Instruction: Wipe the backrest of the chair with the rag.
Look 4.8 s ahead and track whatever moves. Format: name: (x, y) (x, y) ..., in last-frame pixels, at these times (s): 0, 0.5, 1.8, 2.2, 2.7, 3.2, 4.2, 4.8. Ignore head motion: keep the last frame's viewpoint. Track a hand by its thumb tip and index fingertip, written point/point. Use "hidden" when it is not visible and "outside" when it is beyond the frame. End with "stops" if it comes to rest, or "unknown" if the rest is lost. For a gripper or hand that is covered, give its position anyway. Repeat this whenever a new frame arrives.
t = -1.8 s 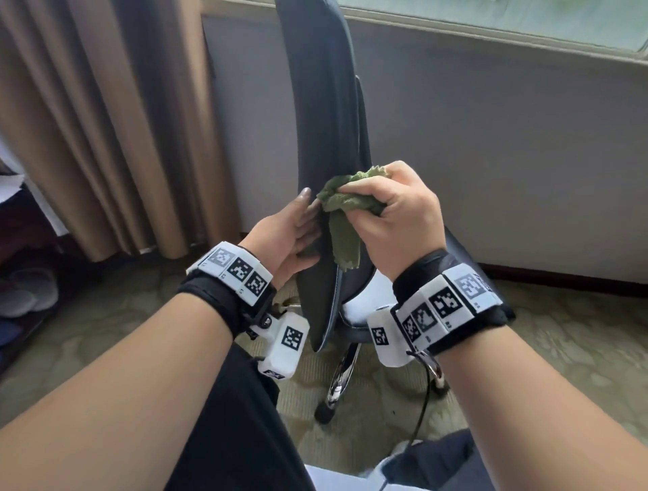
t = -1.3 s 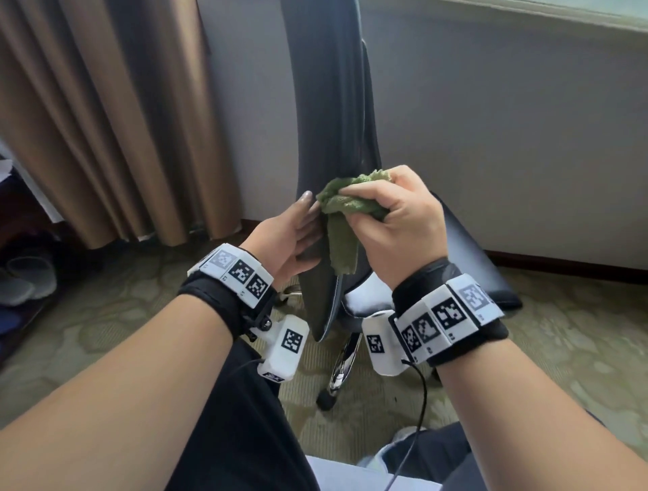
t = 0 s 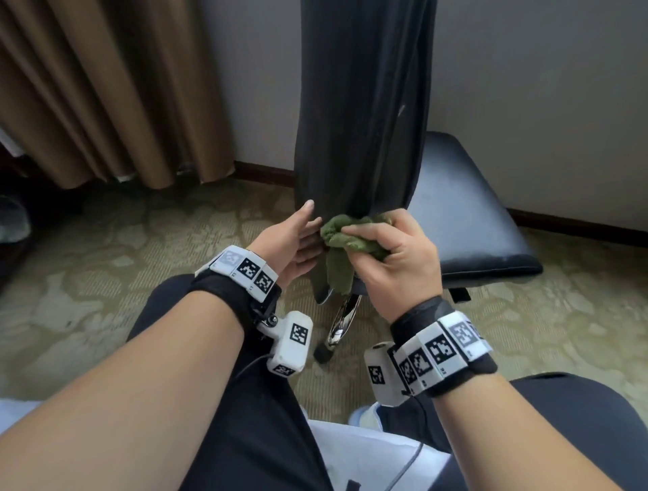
green rag: (344, 242) (348, 269) (333, 305) (342, 311) (336, 314) (333, 305) (305, 309) (302, 313)
black leather swivel chair: (385, 162) (390, 172) (388, 191) (390, 192) (390, 192) (390, 192) (388, 191) (393, 197)
left hand: (315, 205)/(326, 225) (324, 211)/(333, 237) (330, 212)/(328, 227) (334, 209)/(325, 226) (337, 213)/(335, 227) (337, 215)/(338, 230) (340, 210)/(333, 221) (341, 219)/(335, 234)
right hand: (352, 246)/(346, 229) (352, 271)/(349, 257) (341, 298)/(349, 296) (338, 301)/(339, 299) (332, 307)/(327, 303) (329, 293)/(345, 297) (307, 302)/(307, 310) (310, 303)/(317, 308)

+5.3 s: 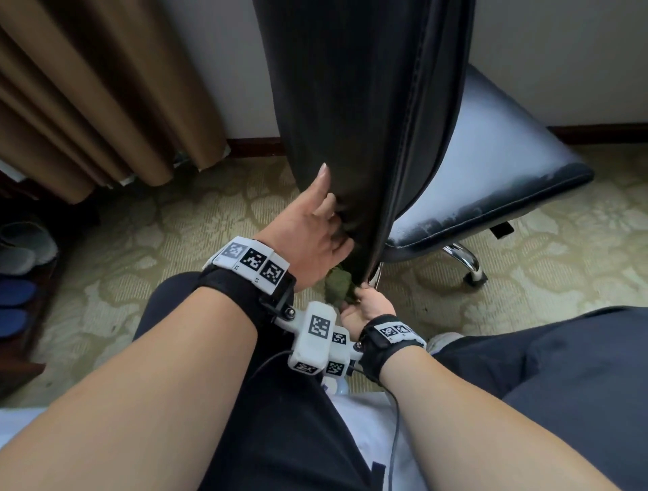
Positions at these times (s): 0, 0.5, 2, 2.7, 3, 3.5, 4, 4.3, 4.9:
green rag: (343, 294) (372, 303) (393, 259) (439, 239) (392, 236) (345, 271) (344, 264) (338, 272) (336, 279)
black leather swivel chair: (405, 142) (428, 141) (402, 146) (395, 142) (383, 135) (363, 135) (368, 142) (361, 143) (362, 143)
left hand: (338, 165)/(333, 203) (367, 172)/(386, 210) (324, 159)/(364, 192) (317, 161)/(358, 192) (313, 160)/(345, 194) (308, 184)/(345, 215) (313, 199)/(342, 200) (308, 199)/(342, 209) (326, 203)/(332, 205)

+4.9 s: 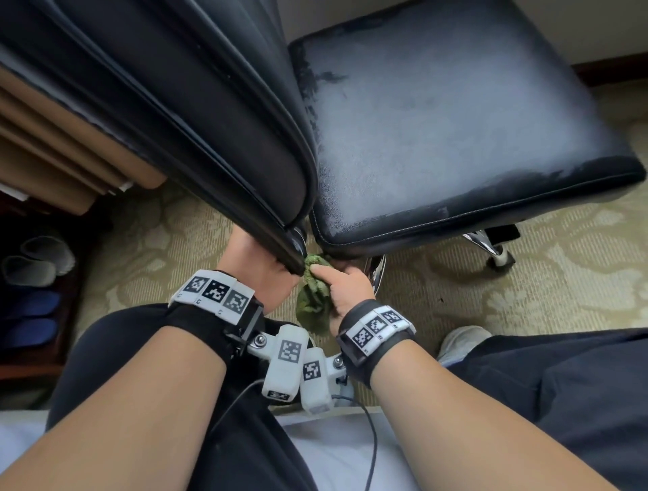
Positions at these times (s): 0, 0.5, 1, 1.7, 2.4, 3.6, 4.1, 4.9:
green rag: (313, 292) (311, 279) (302, 260) (297, 259) (290, 251) (308, 255) (297, 267) (304, 277)
left hand: (281, 212)/(297, 209) (275, 209)/(275, 211) (260, 208)/(302, 219) (256, 204)/(295, 207) (256, 199)/(296, 203) (265, 207)/(298, 208) (256, 204)/(294, 202) (292, 255)/(293, 234)
right hand: (303, 266)/(315, 267) (308, 271)/(308, 256) (306, 261)/(299, 246) (302, 258)/(294, 243) (294, 246)/(284, 230) (306, 257)/(293, 241) (303, 258)/(294, 239) (307, 271)/(303, 255)

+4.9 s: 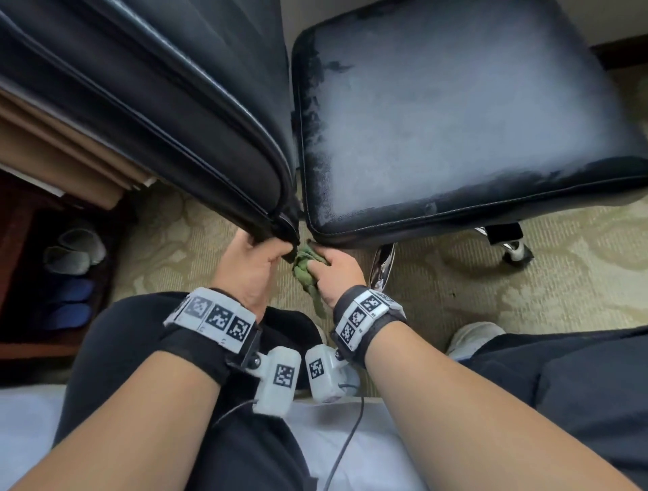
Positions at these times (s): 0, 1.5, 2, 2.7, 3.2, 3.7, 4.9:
green rag: (307, 269) (296, 264) (296, 263) (289, 244) (278, 225) (290, 212) (289, 242)
black leather swivel chair: (309, 121) (301, 128) (299, 131) (298, 125) (294, 126) (296, 123) (295, 119)
left hand: (290, 248)/(290, 228) (275, 238)/(269, 240) (276, 239)/(261, 240) (273, 235)/(269, 240) (271, 237)/(274, 236) (271, 238)/(274, 235) (271, 234)/(264, 233)
right hand: (309, 264)/(306, 249) (303, 263)/(296, 245) (296, 253)/(292, 249) (293, 245)/(285, 216) (297, 235)/(265, 194) (305, 219)/(286, 192) (302, 247)/(301, 256)

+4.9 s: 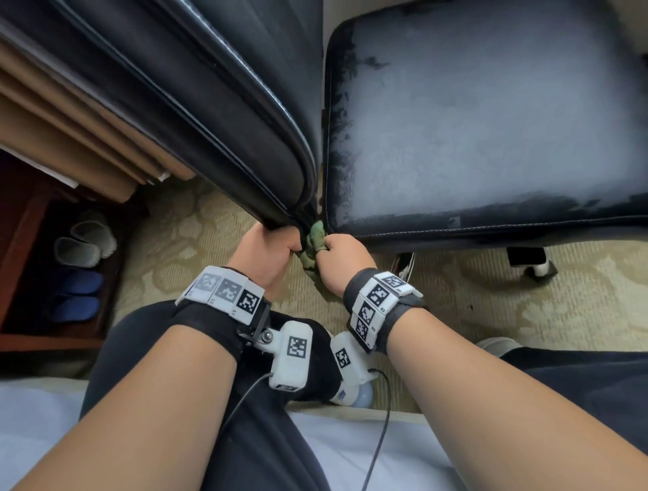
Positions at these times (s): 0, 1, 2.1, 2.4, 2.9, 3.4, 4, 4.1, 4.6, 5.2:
green rag: (314, 249) (287, 237) (315, 276) (324, 256) (298, 237) (221, 185) (171, 151) (186, 167) (67, 71) (28, 56)
black leather swivel chair: (332, 121) (324, 119) (312, 127) (312, 126) (305, 106) (201, 5) outside outside outside outside
left hand: (299, 241)/(292, 240) (278, 235)/(298, 186) (267, 219)/(298, 189) (264, 219)/(297, 186) (256, 213)/(297, 184) (148, 161)/(179, 126) (56, 132)/(156, 87) outside/(121, 54) outside outside
right hand: (327, 255)/(327, 264) (295, 226)/(294, 248) (317, 273)/(300, 270) (327, 251)/(313, 247) (294, 225)/(297, 243) (201, 151)/(223, 183) (180, 137)/(172, 157) (182, 152)/(203, 182) (66, 39)/(56, 77) (55, 35)/(12, 68)

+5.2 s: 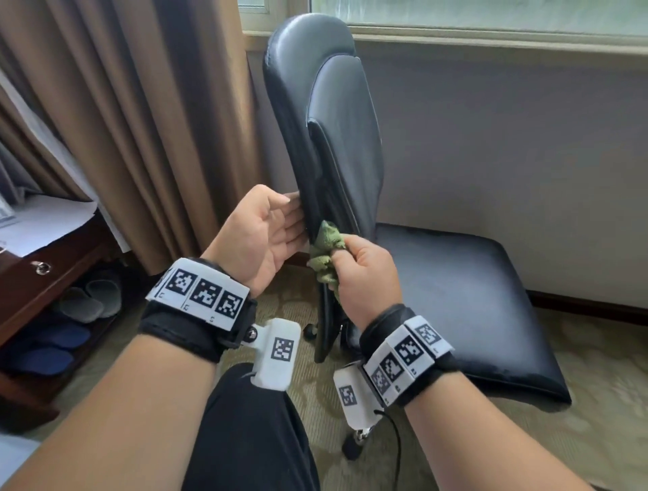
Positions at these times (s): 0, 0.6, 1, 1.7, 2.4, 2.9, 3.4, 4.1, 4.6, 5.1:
green rag: (326, 253) (327, 268) (326, 303) (318, 269) (305, 60) (297, 49) (291, 97) (305, 153) (305, 119) (322, 171)
black leather swivel chair: (364, 223) (363, 237) (360, 249) (360, 231) (342, 176) (329, 163) (331, 194) (356, 155) (344, 199) (362, 160)
left hand: (279, 204)/(322, 198) (287, 217)/(321, 202) (299, 267)/(319, 245) (291, 227)/(320, 206) (265, 62)/(287, 74) (259, 82)/(288, 85) (253, 79)/(287, 94) (248, 77)/(277, 96) (260, 75)/(278, 105) (272, 104)/(282, 127)
right hand: (337, 251)/(319, 254) (339, 268)/(325, 269) (337, 304)/(326, 305) (325, 268)/(314, 255) (316, 63)/(296, 39) (314, 54)/(285, 30) (298, 110)/(279, 92) (304, 175)/(296, 172) (318, 125)/(295, 105) (328, 181)/(310, 165)

